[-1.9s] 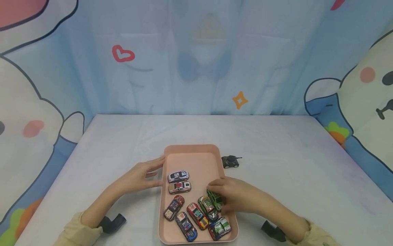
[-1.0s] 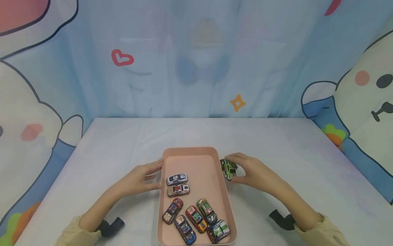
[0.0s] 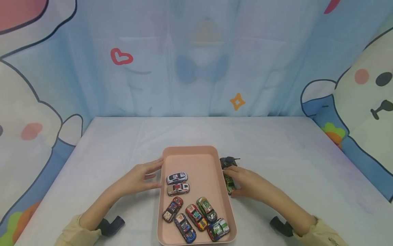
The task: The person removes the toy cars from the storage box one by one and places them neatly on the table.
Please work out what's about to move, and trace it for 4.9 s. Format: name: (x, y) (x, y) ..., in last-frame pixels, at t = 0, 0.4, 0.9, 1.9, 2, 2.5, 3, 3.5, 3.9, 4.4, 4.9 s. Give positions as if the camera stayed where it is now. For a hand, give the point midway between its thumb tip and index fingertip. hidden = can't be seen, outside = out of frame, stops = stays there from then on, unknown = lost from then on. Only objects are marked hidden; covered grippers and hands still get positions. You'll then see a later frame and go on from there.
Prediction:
green and black toy car: (206, 209) (206, 209) (206, 209) (205, 209) (205, 208) (226, 177) (241, 179) (239, 182) stops
right hand: (236, 182) (237, 178) (219, 202) (213, 205) (214, 203) (236, 175) (251, 178) (249, 180) (247, 180) (239, 181) (229, 220)

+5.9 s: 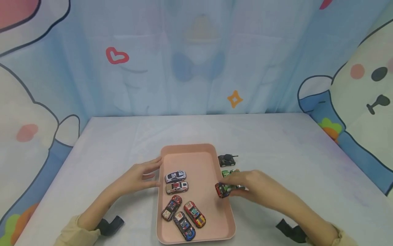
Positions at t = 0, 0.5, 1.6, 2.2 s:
green and white toy truck: (225, 189) (247, 152) (245, 159) (244, 159)
right hand: (235, 187) (256, 151) (252, 157) (223, 174)

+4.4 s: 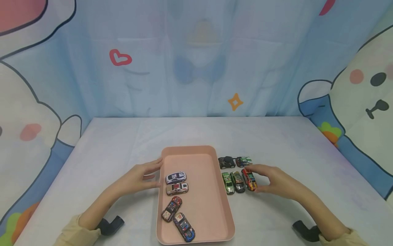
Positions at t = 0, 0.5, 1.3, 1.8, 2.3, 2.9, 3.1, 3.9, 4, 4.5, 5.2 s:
blue toy race car: (184, 227) (184, 227) (184, 227) (184, 227) (184, 227) (193, 211) (208, 194) (261, 174) (261, 176) (259, 180) (259, 180)
right hand: (259, 177) (258, 178) (250, 176) (206, 219) (194, 225) (204, 208) (219, 192) (270, 173) (270, 175) (267, 177) (264, 170)

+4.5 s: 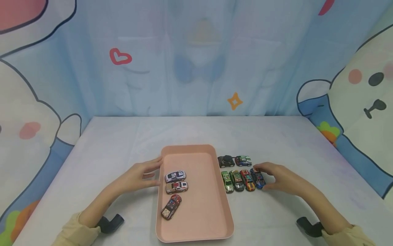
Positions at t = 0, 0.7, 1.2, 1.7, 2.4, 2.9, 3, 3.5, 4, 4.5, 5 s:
dark red toy car: (171, 207) (171, 207) (171, 207) (171, 207) (174, 211) (175, 211) (175, 211) (180, 196) (241, 149) (258, 166) (243, 190)
right hand: (266, 176) (263, 169) (214, 169) (183, 198) (189, 205) (192, 206) (192, 206) (195, 193) (253, 150) (268, 166) (255, 189)

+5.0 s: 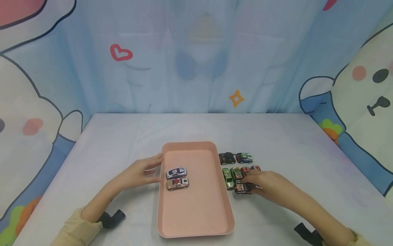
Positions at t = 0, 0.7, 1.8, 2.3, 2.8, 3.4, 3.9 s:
dark red toy car: (244, 188) (238, 196) stops
white and red toy car: (177, 184) (177, 184) (177, 184) (176, 184) (174, 185) (174, 178) (206, 166)
right hand: (257, 187) (250, 192) (196, 176) (192, 184) (188, 184) (186, 178) (216, 165)

